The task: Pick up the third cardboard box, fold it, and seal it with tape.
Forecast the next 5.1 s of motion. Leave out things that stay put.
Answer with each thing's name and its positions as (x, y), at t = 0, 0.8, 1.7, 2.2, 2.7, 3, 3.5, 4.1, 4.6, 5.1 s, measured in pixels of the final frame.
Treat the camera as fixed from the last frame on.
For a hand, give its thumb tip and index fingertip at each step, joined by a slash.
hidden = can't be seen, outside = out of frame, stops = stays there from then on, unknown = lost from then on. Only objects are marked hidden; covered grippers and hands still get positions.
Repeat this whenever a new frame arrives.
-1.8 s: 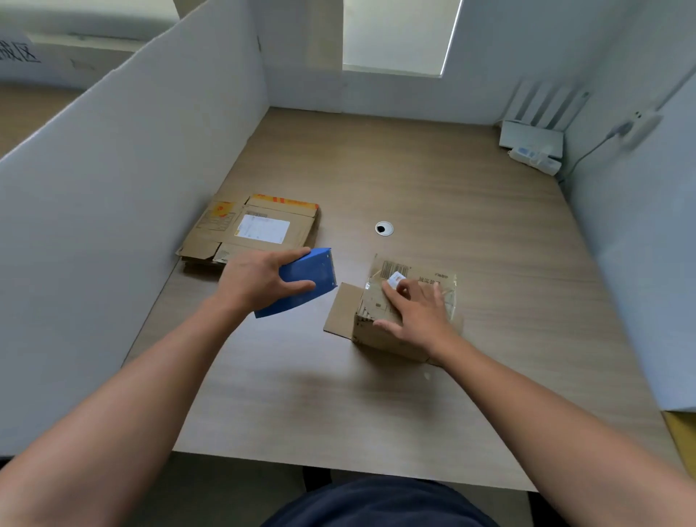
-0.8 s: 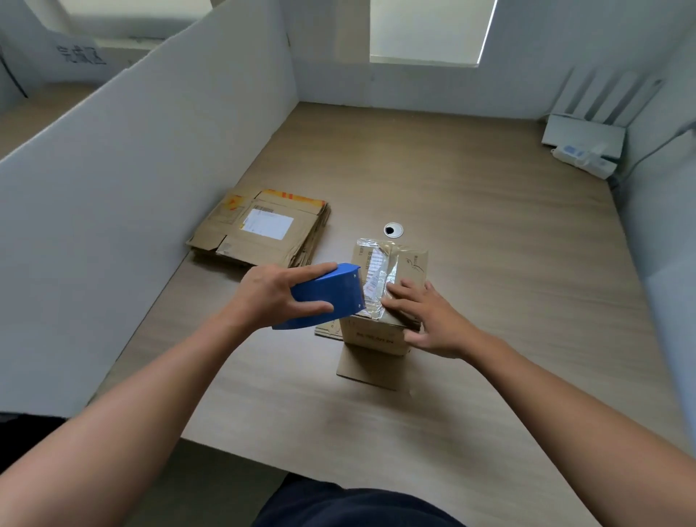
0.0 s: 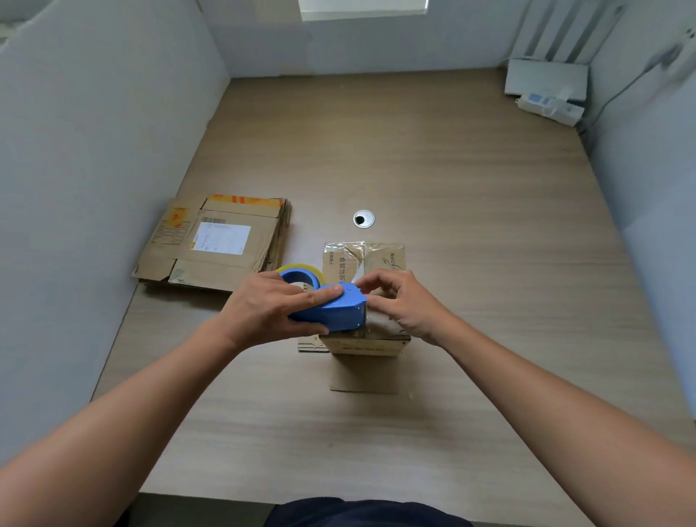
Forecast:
blue tape dispenser: (323, 301) (323, 306) (315, 335) (306, 345) (307, 343) (307, 343) (309, 342) (309, 339) (311, 342) (305, 343)
left hand: (324, 320)/(337, 277) (326, 324)/(336, 283) (315, 350)/(326, 312) (309, 362)/(320, 320) (309, 361)/(322, 319) (307, 359)/(321, 317) (310, 360)/(324, 316) (311, 357)/(324, 312) (311, 357)/(333, 309) (305, 356)/(320, 307)
right hand: (360, 298)/(353, 284) (369, 290)/(369, 291) (422, 323)/(421, 325) (419, 332)/(418, 336) (414, 331)/(411, 333) (410, 327)/(418, 322) (410, 326)/(414, 329) (378, 337)/(369, 304) (362, 336)/(363, 294) (361, 331)/(347, 298)

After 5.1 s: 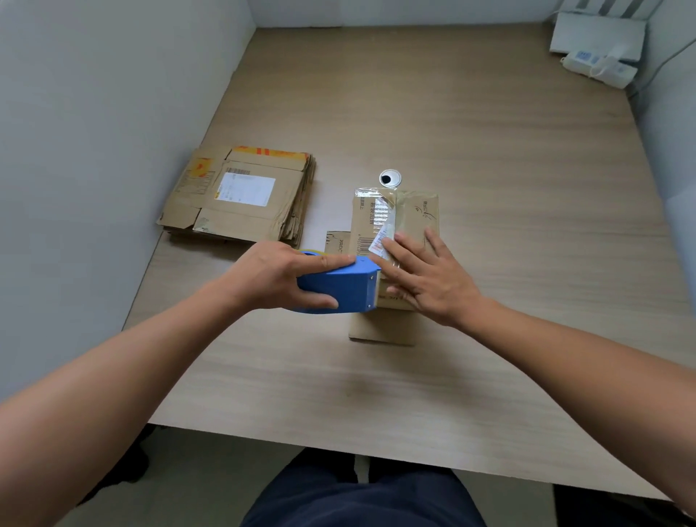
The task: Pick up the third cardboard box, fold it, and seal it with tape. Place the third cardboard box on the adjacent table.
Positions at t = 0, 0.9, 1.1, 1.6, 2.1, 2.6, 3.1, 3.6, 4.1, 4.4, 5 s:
blue tape dispenser: (335, 284) (276, 254) (273, 254) (261, 251) (279, 252) (259, 258) (244, 262) (227, 272) (230, 279) (224, 283) (224, 283)
cardboard box with torn label: (394, 253) (371, 249) (368, 250) (359, 252) (363, 255) (361, 256) (365, 253) (349, 257) (325, 261) (331, 259) (339, 253)
left hand: (334, 296)/(351, 249) (289, 262)/(313, 221) (289, 260)/(311, 222) (277, 255)/(299, 219) (299, 253)/(312, 215) (279, 261)/(284, 223) (262, 275)/(257, 245) (246, 277)/(235, 249) (249, 284)/(238, 253) (269, 255)/(254, 236) (345, 260)/(324, 222)
right hand: (388, 280)/(377, 247) (359, 269)/(360, 237) (358, 268)/(362, 236) (355, 268)/(351, 236) (341, 260)/(356, 228) (337, 257)/(350, 230) (333, 259)/(352, 228) (318, 262)/(336, 233) (326, 269)/(343, 239) (366, 268)/(394, 233) (377, 265)/(403, 242)

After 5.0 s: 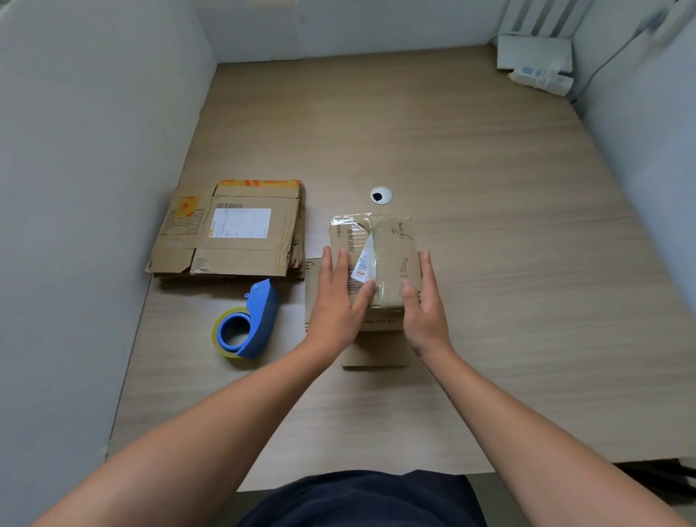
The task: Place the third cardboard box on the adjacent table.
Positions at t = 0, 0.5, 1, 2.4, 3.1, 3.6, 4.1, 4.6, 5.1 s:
cardboard box with torn label: (373, 275) (372, 275) (387, 255) (378, 269) (377, 269) (377, 267) (375, 267) (390, 264) (558, 327)
left hand: (372, 281)/(342, 246) (372, 281)/(342, 246) (383, 280)/(343, 218) (322, 251)/(317, 252) (364, 292)/(338, 232) (365, 296)/(329, 241) (371, 302)/(330, 240) (336, 249)/(324, 242) (485, 266)/(489, 276)
right hand: (404, 281)/(422, 255) (418, 282)/(410, 268) (440, 239)/(433, 231) (429, 269)/(429, 266) (386, 251)/(397, 235) (393, 289)/(426, 245) (389, 228)/(408, 208) (446, 288)/(480, 282) (613, 378)/(615, 365)

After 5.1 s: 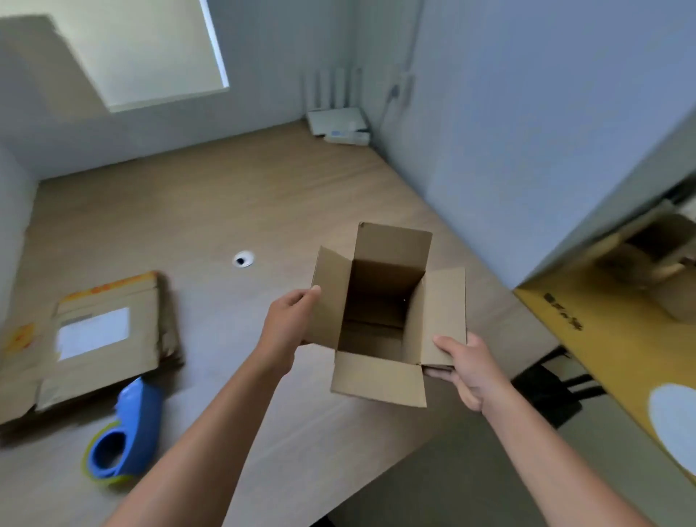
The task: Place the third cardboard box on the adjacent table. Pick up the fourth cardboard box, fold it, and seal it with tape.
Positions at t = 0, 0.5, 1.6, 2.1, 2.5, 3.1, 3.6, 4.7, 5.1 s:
cardboard box with torn label: (383, 315) outside outside outside outside hidden hidden hidden hidden
cardboard box with orange tape stripe: (87, 340) (87, 340) (87, 340) (87, 340) (87, 340) (87, 340) (87, 340) (97, 336) (93, 322)
left hand: (316, 289)/(325, 295) (640, 335)/(626, 324) outside outside outside (540, 351)/(500, 320) (233, 462)/(181, 451) (47, 343)/outside (37, 330)/outside
right hand: (436, 337)/(438, 327) outside outside outside outside (582, 342)/(554, 294) (289, 415)/(267, 362) (122, 328)/(138, 297) (118, 298)/(142, 266)

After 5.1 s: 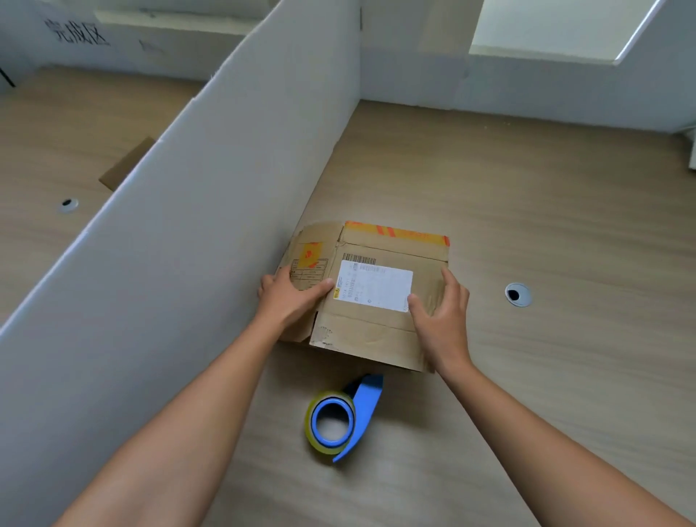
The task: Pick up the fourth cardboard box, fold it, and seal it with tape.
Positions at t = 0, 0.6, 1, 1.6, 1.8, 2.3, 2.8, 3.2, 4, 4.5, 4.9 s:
cardboard box with orange tape stripe: (368, 291) (646, 424) outside (661, 494) (674, 505) (654, 507) (626, 500) (599, 476) (618, 513) outside (598, 512)
left hand: (334, 280)/(294, 266) (598, 406)/(534, 334) (695, 494)/(615, 403) (594, 442)/(564, 365) (606, 454)/(603, 382) (582, 439)/(545, 403) (568, 451)/(520, 415) (539, 410)/(509, 394) (559, 458)/(512, 422) (563, 488)/(516, 449) (550, 457)/(510, 427)
right hand: (413, 295)/(445, 269) outside outside outside outside outside outside outside/(682, 432) outside outside (679, 521)/(669, 463)

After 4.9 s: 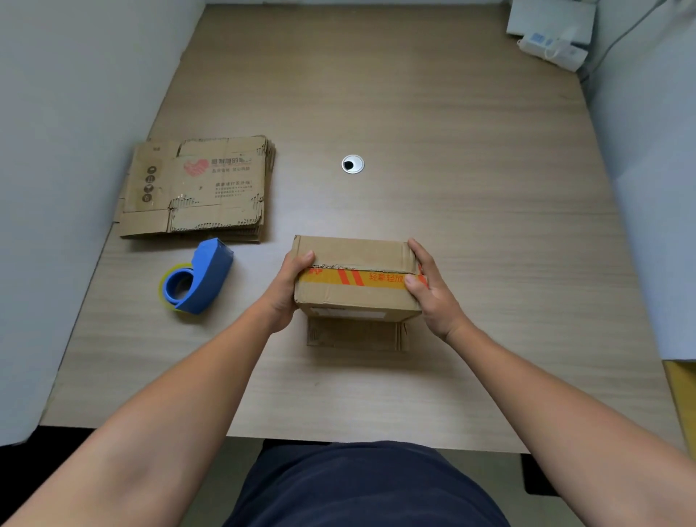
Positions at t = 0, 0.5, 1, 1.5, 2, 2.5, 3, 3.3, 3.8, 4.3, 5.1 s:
blue tape dispenser: (198, 278) (198, 278) (198, 278) (194, 272) (201, 249) (289, 235) (296, 237) stops
cardboard box with orange tape stripe: (356, 285) (349, 268) (339, 264) (326, 263) (327, 263) (337, 266) stops
left hand: (317, 252)/(317, 255) (333, 249)/(324, 216) (319, 247)/(313, 217) (221, 275)/(183, 256) (222, 253)/(194, 229) (294, 260)/(297, 215) (303, 260)/(309, 215) (304, 260)/(314, 212) stops
right hand: (405, 274)/(408, 242) (383, 254)/(379, 225) (336, 252)/(339, 223) (317, 248)/(319, 216) (315, 250)/(320, 218) (346, 220)/(347, 197) (338, 233)/(336, 208) (339, 229)/(341, 232) (390, 233)/(390, 240) (419, 254)/(416, 251) (394, 253)/(392, 263)

